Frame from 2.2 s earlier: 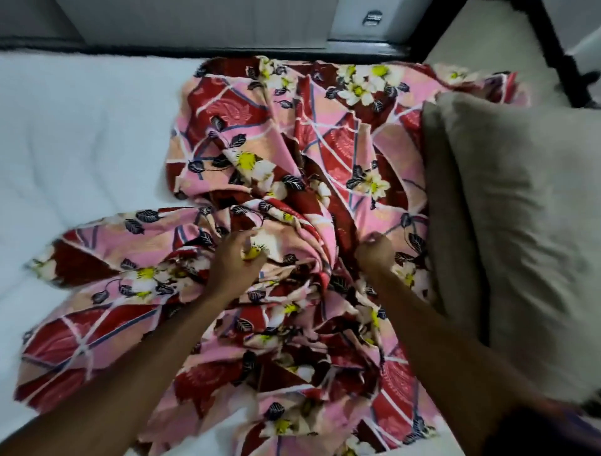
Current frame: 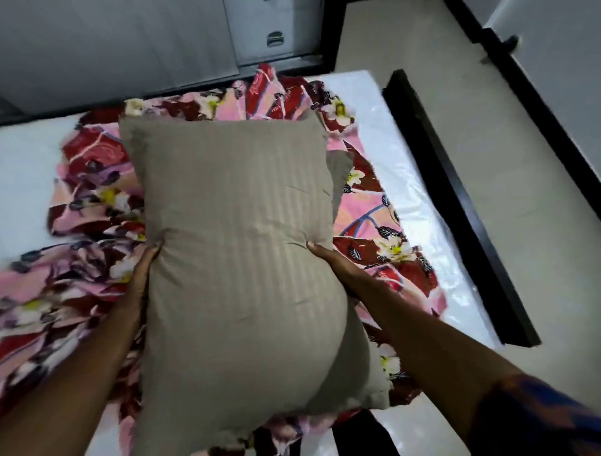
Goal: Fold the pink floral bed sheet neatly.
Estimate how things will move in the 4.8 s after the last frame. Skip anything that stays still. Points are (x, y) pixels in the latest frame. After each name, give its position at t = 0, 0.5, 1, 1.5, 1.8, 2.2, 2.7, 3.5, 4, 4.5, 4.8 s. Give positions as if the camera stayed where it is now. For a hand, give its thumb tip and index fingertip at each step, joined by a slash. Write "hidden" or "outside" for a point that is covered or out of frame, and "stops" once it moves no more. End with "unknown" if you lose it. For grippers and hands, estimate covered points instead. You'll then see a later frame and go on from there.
pink floral bed sheet: (117, 254) (117, 254) (117, 254) (117, 254) (117, 254) (212, 257) (124, 294) (89, 323) (80, 335) (74, 340) (58, 332)
stack of two beige pillows: (244, 273) (270, 238) (302, 197) (385, 221) (385, 215) (386, 207) (373, 205) stops

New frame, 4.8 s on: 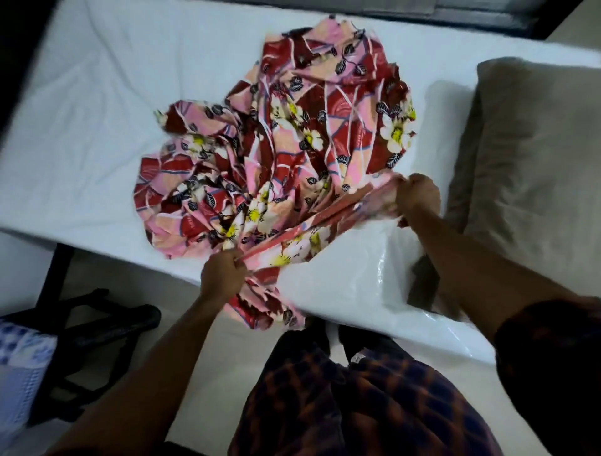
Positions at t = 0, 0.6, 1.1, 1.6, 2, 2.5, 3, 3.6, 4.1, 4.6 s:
pink floral bed sheet: (277, 169) (213, 153) (195, 169) (182, 180) (186, 161) (169, 161) (157, 169) (137, 136) (200, 154) (164, 147)
left hand: (238, 266)/(243, 256) (196, 201)/(199, 190) (102, 180)/(111, 166) (139, 174)/(146, 157) (52, 159)/(51, 149) outside/(7, 106) (80, 127)/(80, 123) outside (62, 199)/(67, 191) (74, 173)/(68, 178)
right hand: (397, 176)/(402, 183) (230, 182)/(218, 164) (266, 189)/(278, 154) (200, 134)/(193, 133) (323, 130)/(323, 122) (259, 142)/(259, 139) (148, 120)/(147, 115) (260, 81)/(254, 38) (228, 182)/(226, 168) (78, 187)/(100, 190)

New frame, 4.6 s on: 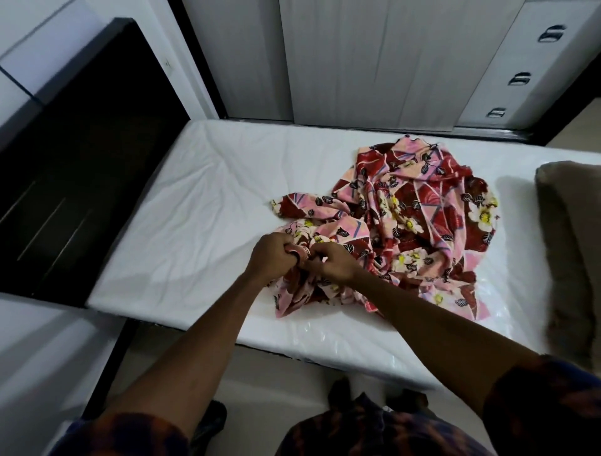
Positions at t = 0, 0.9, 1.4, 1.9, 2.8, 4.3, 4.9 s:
pink floral bed sheet: (385, 230) (384, 231) (354, 229) (380, 221) (367, 240) (388, 251) (395, 243)
left hand: (294, 253)/(287, 257) (282, 196)/(275, 206) (227, 187)/(223, 178) (276, 232)/(282, 239) (324, 309)/(310, 287) (385, 291)/(388, 288) (406, 289)/(399, 303)
right hand: (302, 264)/(309, 267) (297, 219)/(307, 203) (356, 161)/(354, 156) (302, 230)/(310, 238) (384, 307)/(386, 310) (423, 259)/(422, 259) (404, 313)/(400, 313)

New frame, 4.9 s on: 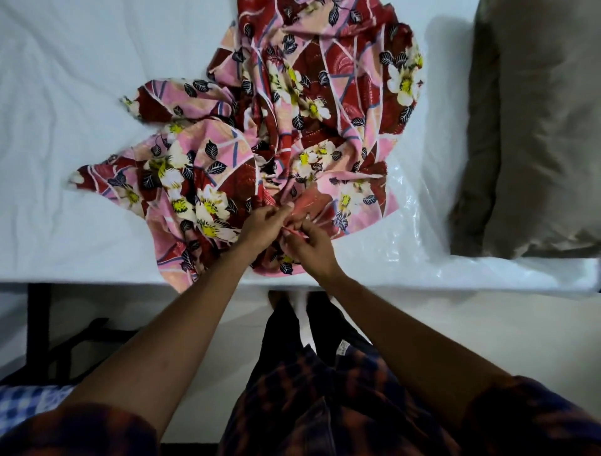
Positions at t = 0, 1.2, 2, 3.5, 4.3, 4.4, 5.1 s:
pink floral bed sheet: (272, 146) (276, 158) (266, 156) (154, 131) (189, 148) (184, 148) (193, 145)
left hand: (291, 204)/(288, 220) (345, 277)/(331, 285) (262, 237)/(264, 235) (59, 117)/(46, 118) (96, 173)/(107, 181) (83, 172)/(100, 179) (99, 144)/(120, 154)
right hand: (287, 234)/(284, 234) (338, 219)/(337, 212) (329, 180)/(331, 137) (161, 117)/(161, 81) (96, 185)/(87, 153) (84, 189)/(73, 153) (109, 192)/(79, 126)

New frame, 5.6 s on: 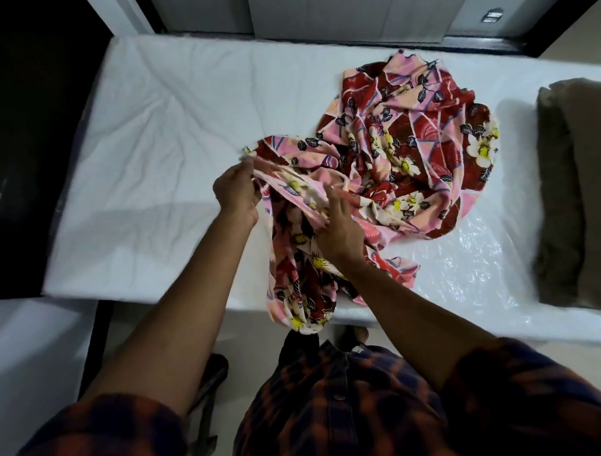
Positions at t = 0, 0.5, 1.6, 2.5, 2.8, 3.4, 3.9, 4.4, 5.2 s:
pink floral bed sheet: (362, 188) (337, 188) (259, 200) (224, 203) (236, 210) (247, 215) (248, 214) (256, 218) (244, 221)
left hand: (255, 162)/(257, 165) (158, 138)/(163, 143) (37, 188)/(58, 182) (183, 260)/(179, 240) (198, 258)/(182, 241) (201, 259)/(181, 237) (200, 250)/(182, 235) (194, 244)/(181, 237) (264, 266)/(254, 232)
right hand: (324, 232)/(324, 185) (380, 277)/(379, 269) (251, 315)/(262, 295) (210, 310)/(223, 293) (287, 308)/(289, 285) (346, 287)/(347, 276) (367, 268)/(376, 266) (403, 254)/(411, 253) (341, 237)/(331, 237)

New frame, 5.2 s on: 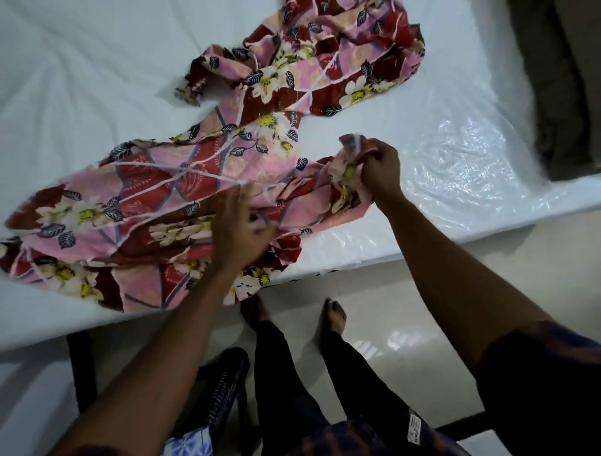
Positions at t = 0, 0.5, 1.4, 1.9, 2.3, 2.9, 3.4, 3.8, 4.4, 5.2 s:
pink floral bed sheet: (235, 169) (254, 148) (313, 136) (309, 157) (289, 165) (301, 166) (300, 183) (314, 184) (326, 153) (303, 145)
left hand: (276, 221)/(251, 182) (356, 137)/(349, 139) (260, 63)/(281, 71) (277, 104)/(296, 114) (352, 181)/(362, 197) (397, 276)/(396, 282) (393, 260)/(393, 238) (429, 275)/(428, 274) (306, 150)/(296, 142) (227, 121)/(218, 122)
right hand: (363, 155)/(351, 158) (390, 168)/(376, 141) (440, 137)/(450, 126) (491, 172)/(480, 163) (538, 215)/(508, 212) (494, 278)/(492, 275) (427, 223)/(427, 222) (479, 253)/(479, 260) (369, 150)/(369, 145) (419, 146)/(425, 146)

